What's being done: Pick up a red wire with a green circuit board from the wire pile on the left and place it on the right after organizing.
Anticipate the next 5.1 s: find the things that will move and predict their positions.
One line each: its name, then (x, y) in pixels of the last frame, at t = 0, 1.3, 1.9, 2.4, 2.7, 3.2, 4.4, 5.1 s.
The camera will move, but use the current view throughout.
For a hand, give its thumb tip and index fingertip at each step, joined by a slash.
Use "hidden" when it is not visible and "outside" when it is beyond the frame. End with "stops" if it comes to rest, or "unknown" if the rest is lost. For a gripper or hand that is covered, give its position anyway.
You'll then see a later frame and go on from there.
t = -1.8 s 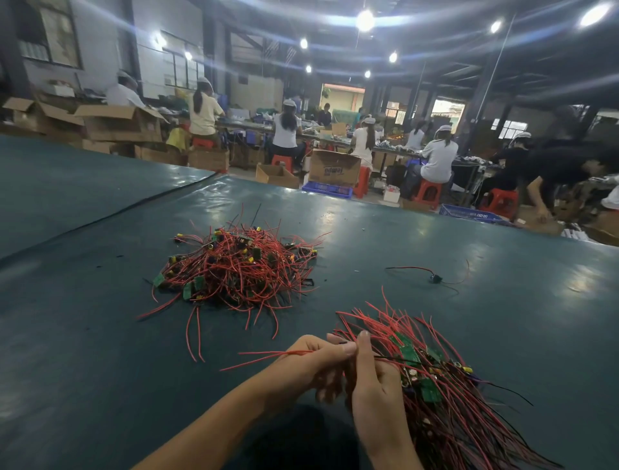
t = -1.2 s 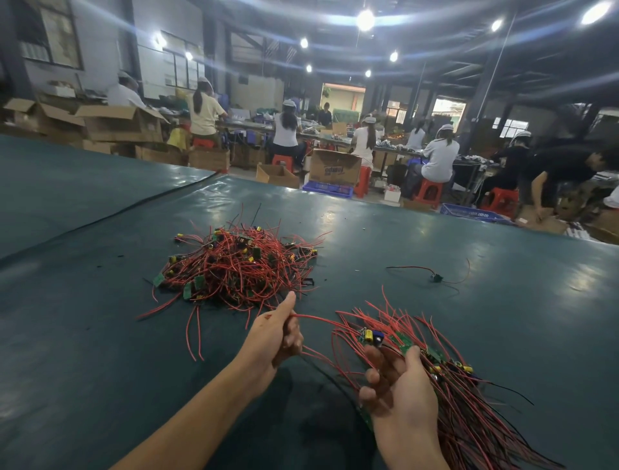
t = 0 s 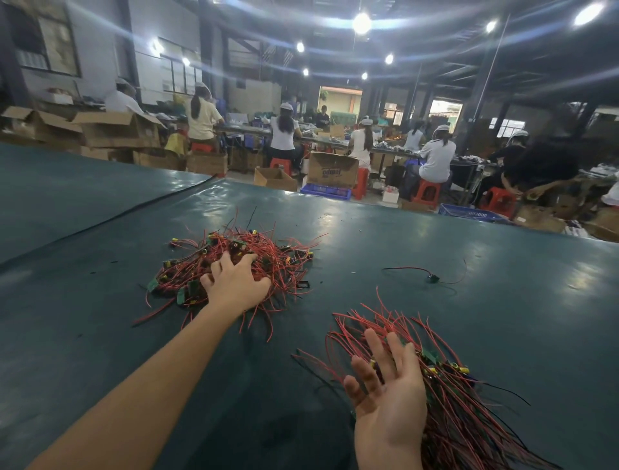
green circuit board with red wires: hidden (256, 264) (310, 285) (340, 352) (343, 352) (344, 347) (335, 345) (338, 353)
left hand: (265, 278)/(254, 252) (265, 266)/(256, 255) (313, 289)/(311, 268) (339, 353)/(350, 317) (320, 340)/(319, 343) (333, 330)/(332, 337) (338, 332)/(341, 359) (342, 345)/(326, 383)
right hand: (409, 341)/(390, 329) (395, 336)/(372, 329) (367, 330)/(346, 330) (348, 331)/(322, 337) (349, 340)/(335, 339) (355, 334)/(345, 340) (337, 337)/(326, 339) (396, 329)/(388, 335)

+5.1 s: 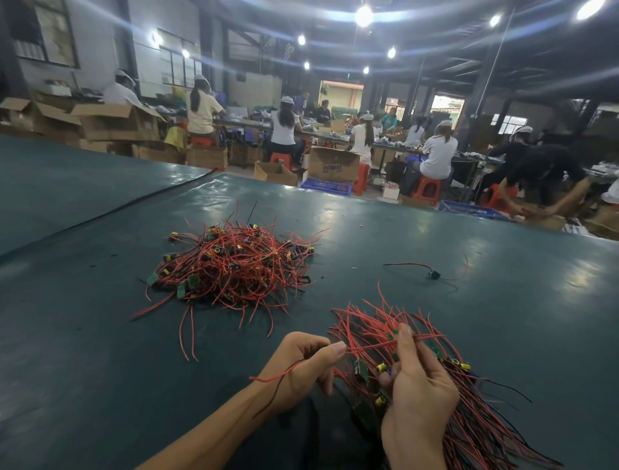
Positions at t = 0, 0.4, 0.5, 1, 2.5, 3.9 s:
green circuit board with red wires: (340, 349) (340, 341) (336, 345) (341, 342) (334, 341) (355, 337)
left hand: (345, 341)/(328, 378) (344, 335)/(346, 370) (338, 325)/(346, 370) (324, 318)/(322, 385) (316, 312)/(328, 347) (348, 332)/(345, 374)
right hand: (399, 325)/(391, 330) (337, 334)/(327, 337) (343, 331)/(331, 337) (374, 328)/(363, 328) (342, 332)/(327, 350) (365, 327)/(350, 337)

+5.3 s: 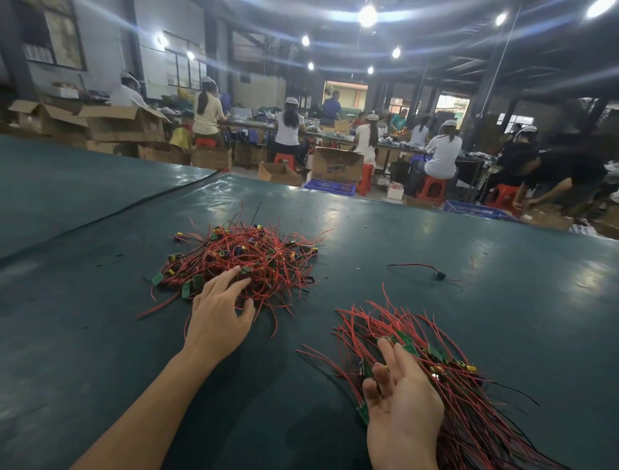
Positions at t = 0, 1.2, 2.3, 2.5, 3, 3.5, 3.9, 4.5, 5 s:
green circuit board with red wires: (246, 272) (262, 296) (324, 372) (314, 367) (310, 353) (335, 353) (336, 350) (333, 364) (335, 362)
left hand: (249, 300)/(246, 276) (263, 303)/(269, 286) (346, 353)/(358, 353) (339, 337)/(352, 341) (330, 326)/(341, 330) (328, 316)/(315, 362) (321, 317)/(328, 320) (334, 327)/(344, 333) (339, 333)/(344, 336)
right hand: (386, 344)/(382, 343) (378, 341)/(379, 333) (340, 357)/(334, 338) (325, 366)/(311, 352) (302, 369)/(293, 359) (351, 338)/(334, 341) (353, 338)/(336, 339) (341, 338)/(324, 338) (360, 332)/(325, 333)

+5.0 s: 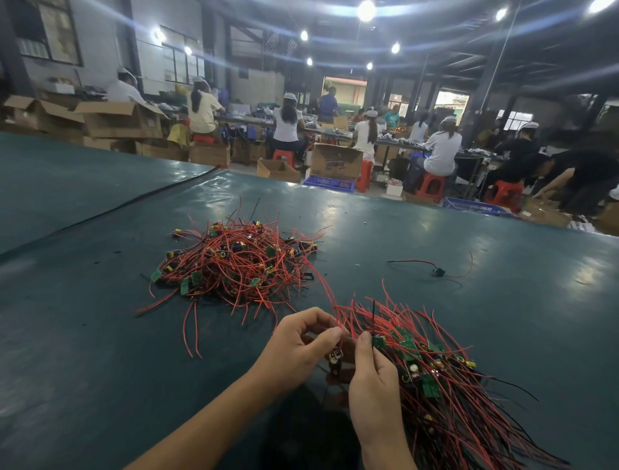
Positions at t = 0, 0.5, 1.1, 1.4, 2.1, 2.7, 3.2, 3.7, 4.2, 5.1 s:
green circuit board with red wires: (335, 358) (326, 356) (324, 361) (329, 358) (331, 365) (338, 363) (337, 359) (330, 353) (329, 351) (329, 337)
left hand: (339, 328)/(343, 332) (333, 325)/(340, 337) (338, 320)/(341, 333) (337, 323)/(336, 341) (340, 341)/(336, 346) (346, 343)/(336, 356) (343, 346)/(341, 343) (338, 325)/(336, 332) (331, 328)/(336, 338) (330, 318)/(335, 326)
right hand: (359, 328)/(324, 329) (333, 334)/(315, 352) (330, 339)/(320, 339) (340, 345)/(335, 343) (346, 347)/(345, 348) (346, 348)/(345, 344) (347, 336)/(344, 332) (338, 333)/(333, 336) (344, 334)/(326, 332) (343, 334)/(328, 347)

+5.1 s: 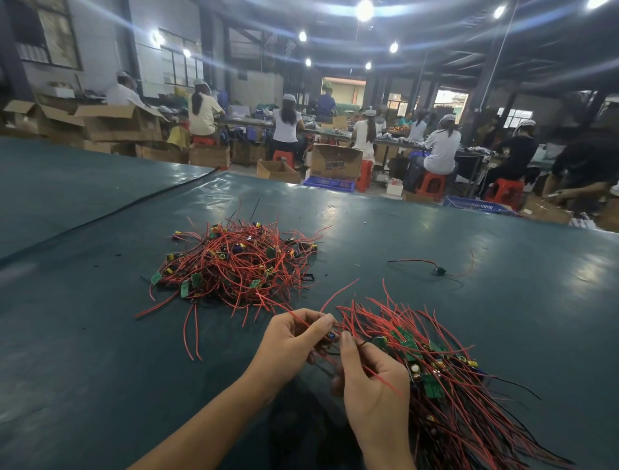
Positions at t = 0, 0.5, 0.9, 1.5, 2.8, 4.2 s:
green circuit board with red wires: (330, 338) (331, 339) (334, 344) (340, 329) (334, 336) (333, 323)
left hand: (331, 319)/(336, 327) (336, 316)/(343, 331) (358, 346)/(345, 348) (339, 326)/(346, 324) (340, 321)/(345, 334) (336, 312)/(329, 319)
right hand: (344, 335)/(329, 348) (359, 329)/(342, 333) (367, 327)/(352, 337) (373, 324)/(364, 341) (339, 336)/(333, 327) (350, 332)/(341, 331)

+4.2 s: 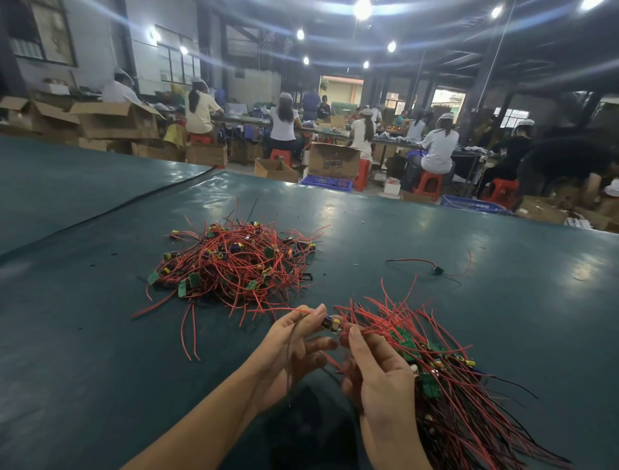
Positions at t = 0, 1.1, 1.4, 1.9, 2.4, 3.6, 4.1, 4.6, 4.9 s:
green circuit board with red wires: (332, 324) (339, 331) (329, 316) (317, 297) (350, 323) (341, 337) (353, 349) (353, 336) (329, 325)
left hand: (335, 313)/(328, 319) (351, 334)/(355, 339) (336, 318)/(340, 325) (315, 293)/(318, 304) (356, 322)/(360, 332) (351, 323)/(358, 339) (345, 336)/(343, 357) (354, 324)/(359, 364) (339, 315)/(333, 344)
right hand: (348, 333)/(339, 332) (366, 327)/(350, 326) (424, 321)/(413, 314) (408, 319)/(400, 308) (356, 323)/(348, 321) (360, 321)/(334, 334) (360, 326)/(348, 333) (356, 329)/(344, 331) (373, 326)/(371, 327)

